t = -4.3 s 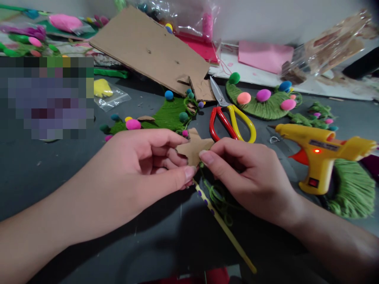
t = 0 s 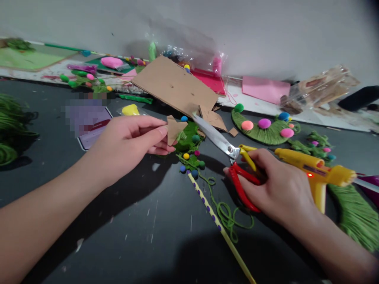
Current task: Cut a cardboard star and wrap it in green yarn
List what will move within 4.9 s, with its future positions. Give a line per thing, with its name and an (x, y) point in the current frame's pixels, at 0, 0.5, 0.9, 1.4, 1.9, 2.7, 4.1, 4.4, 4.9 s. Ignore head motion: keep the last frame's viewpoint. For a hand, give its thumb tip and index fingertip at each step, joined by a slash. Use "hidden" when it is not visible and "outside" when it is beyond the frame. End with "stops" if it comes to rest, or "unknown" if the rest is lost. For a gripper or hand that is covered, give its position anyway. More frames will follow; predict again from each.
red and yellow scissors: (235, 155) (227, 159) (226, 159) (225, 160) (225, 161) (226, 162) (226, 161) (226, 162) (231, 155)
left hand: (170, 130)/(173, 131) (168, 130)/(170, 127) (170, 130)/(171, 121) (170, 132)/(172, 122) (173, 133)/(173, 124) (173, 133)/(172, 124) (177, 143)/(170, 126) (179, 145)/(171, 127) (175, 141)/(168, 127)
right hand: (234, 172)/(246, 163) (231, 173)/(241, 158) (233, 172)/(239, 160) (234, 173)/(238, 164) (234, 172)/(241, 172) (229, 176)/(238, 174) (230, 176)/(243, 177) (230, 176)/(244, 177) (230, 169)/(244, 168)

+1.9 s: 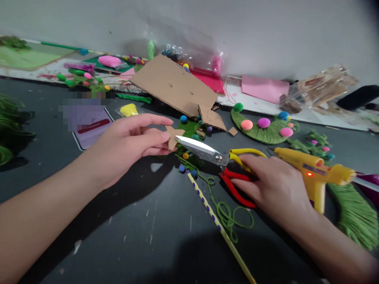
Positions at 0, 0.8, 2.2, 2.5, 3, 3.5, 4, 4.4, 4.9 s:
small cardboard star: (173, 136) (173, 135) (174, 131) (174, 132) (174, 134) (186, 149) (196, 164) stops
red and yellow scissors: (225, 161) (225, 161) (226, 161) (226, 162) (231, 155) (233, 153) (236, 152) (231, 155) (230, 157)
left hand: (172, 133)/(172, 124) (172, 133)/(171, 124) (176, 142)/(169, 126) (178, 145)/(170, 127) (174, 141)/(167, 127) (186, 154)/(185, 139) (196, 168)/(199, 154) stops
right hand: (234, 172)/(241, 172) (229, 176)/(238, 174) (230, 175)/(243, 177) (230, 176)/(244, 176) (230, 169)/(244, 168) (234, 167)/(248, 163) (236, 165)/(248, 164) (233, 168)/(248, 168) (236, 171)/(245, 165)

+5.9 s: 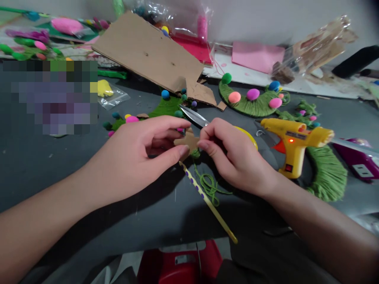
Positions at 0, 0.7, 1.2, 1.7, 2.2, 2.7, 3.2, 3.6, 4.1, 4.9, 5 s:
small cardboard star: (188, 143) (184, 135) (186, 144) (187, 143) (190, 146) (189, 145) (192, 147) (175, 138) (142, 142) (204, 189) (194, 187)
yellow hot glue gun: (295, 140) (295, 140) (295, 140) (295, 140) (295, 140) (295, 140) (295, 140) (295, 140) (295, 140) (284, 135) (286, 126)
left hand: (191, 151)/(195, 129) (178, 142)/(189, 128) (176, 145)/(193, 147) (181, 146)/(177, 118) (191, 148)/(181, 123) (187, 146)/(178, 122) (189, 148)/(183, 126) (172, 145)/(172, 134) (141, 151)/(127, 131) (211, 203)/(186, 170) (198, 189)/(181, 166)
right hand: (202, 142)/(206, 149) (212, 130)/(203, 121) (200, 145)/(196, 136) (200, 145)/(201, 137) (196, 151)/(196, 147) (199, 144)/(196, 146) (198, 147)/(201, 152) (204, 159)/(201, 145) (235, 140)/(231, 142) (270, 147)/(272, 145) (268, 139)/(262, 134)

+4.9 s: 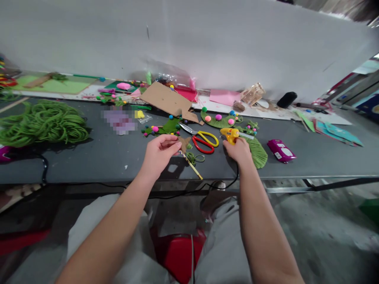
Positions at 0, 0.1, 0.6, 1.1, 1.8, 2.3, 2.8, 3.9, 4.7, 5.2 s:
small cardboard star: (184, 144) (181, 143) (170, 138) (174, 137) (173, 138) (174, 138) (173, 138) stops
yellow hot glue gun: (231, 136) (229, 130) (206, 142) (197, 146) stops
left hand: (185, 144)/(179, 140) (182, 141)/(177, 138) (169, 138)/(169, 133) (174, 137)/(172, 132) (174, 137)/(172, 134) (174, 137)/(171, 133) (173, 137)/(171, 133) (173, 138)/(170, 134) stops
right hand: (223, 141)/(228, 142) (219, 136)/(220, 136) (195, 147)/(196, 149) (190, 152)/(192, 154) (190, 152)/(191, 155) (190, 152)/(191, 154) (189, 153)/(190, 155) (189, 152)/(188, 149) stops

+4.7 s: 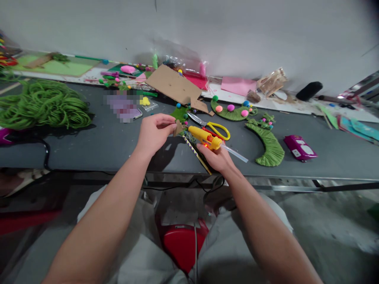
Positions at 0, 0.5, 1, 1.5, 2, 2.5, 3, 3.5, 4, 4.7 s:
small cardboard star: (178, 128) (177, 127) (177, 128) (175, 124) (178, 128) (180, 131) (178, 129) (176, 137) (175, 144) (177, 144)
yellow hot glue gun: (206, 138) (206, 138) (206, 138) (208, 138) (247, 122) (243, 126) stops
green yarn strand: (194, 143) (194, 143) (194, 143) (194, 143) (194, 143) (194, 143) (194, 143) (193, 141) (202, 152) (191, 138)
left hand: (179, 127)/(176, 122) (177, 127)/(175, 122) (178, 127)/(176, 123) (174, 124)/(172, 118) (177, 128)/(176, 123) (180, 130)/(179, 125) (176, 128)/(176, 123) (175, 134)/(176, 130) (171, 140)/(173, 137) (177, 143)/(177, 137)
right hand: (198, 145)/(196, 141) (199, 145)/(196, 141) (199, 145)/(198, 145) (199, 144)/(201, 148) (235, 120)/(235, 126) (233, 138)/(247, 136) (205, 143)/(204, 143) (194, 140)/(195, 138) (205, 145)/(207, 146) (197, 134)/(195, 135)

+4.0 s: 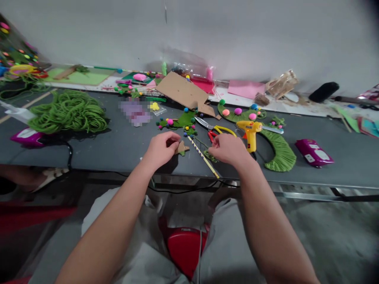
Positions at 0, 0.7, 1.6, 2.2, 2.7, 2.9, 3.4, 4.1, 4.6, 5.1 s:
small cardboard star: (182, 148) (185, 147) (195, 150) (195, 150) (188, 138) (188, 137) (189, 137) (195, 162) (197, 158) (191, 142)
green yarn strand: (209, 155) (198, 142) (210, 155) (210, 158) (194, 143) (193, 141) (194, 142) (199, 160) (199, 161) (195, 146)
left hand: (179, 143)/(181, 141) (185, 147)/(185, 141) (196, 154)/(196, 148) (196, 153)/(194, 146) (190, 139)/(185, 133) (190, 137)/(185, 130) (190, 138)/(185, 133) (197, 162)/(196, 156) (199, 160)/(199, 157) (194, 143)/(189, 138)
right hand: (212, 149)/(214, 149) (204, 138)/(202, 139) (201, 140)/(199, 143) (201, 142)/(197, 145) (198, 147)/(196, 146) (198, 147)/(196, 150) (200, 147)/(196, 149) (200, 150)/(201, 154) (197, 150)/(200, 155) (201, 151)/(200, 155)

